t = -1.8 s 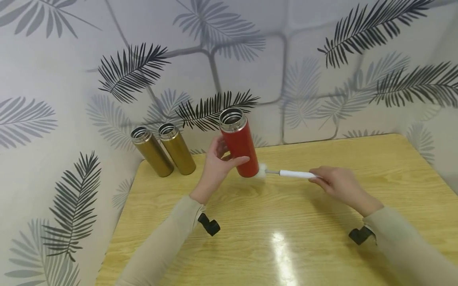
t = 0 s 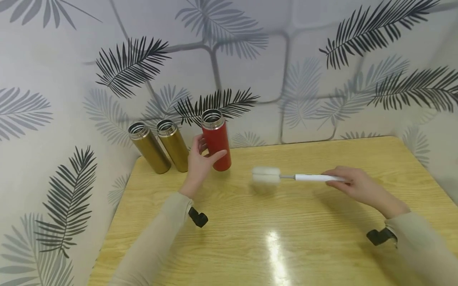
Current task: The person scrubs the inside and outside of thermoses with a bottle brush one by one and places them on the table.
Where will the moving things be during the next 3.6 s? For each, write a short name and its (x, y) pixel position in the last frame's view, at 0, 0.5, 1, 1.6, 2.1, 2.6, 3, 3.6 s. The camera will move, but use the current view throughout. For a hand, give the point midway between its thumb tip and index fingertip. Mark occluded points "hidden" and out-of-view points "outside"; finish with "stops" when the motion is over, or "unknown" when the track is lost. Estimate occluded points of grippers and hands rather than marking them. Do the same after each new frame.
red thermos: (217, 141) (206, 144) stops
white sponge bottle brush: (297, 177) (301, 181) (304, 182) (303, 182) (308, 178) (345, 173) (382, 172) (397, 174)
left hand: (219, 141) (209, 144) (209, 143) (209, 142) (211, 154) (213, 179) (212, 182) (210, 182)
right hand: (318, 178) (322, 183) (324, 184) (323, 183) (328, 181) (363, 180) (392, 182) (399, 189)

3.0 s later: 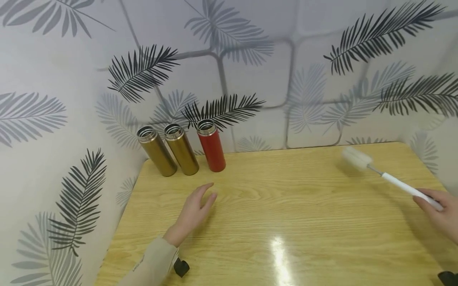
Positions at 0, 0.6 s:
white sponge bottle brush: (389, 177) (405, 179)
right hand: (399, 188) (406, 195)

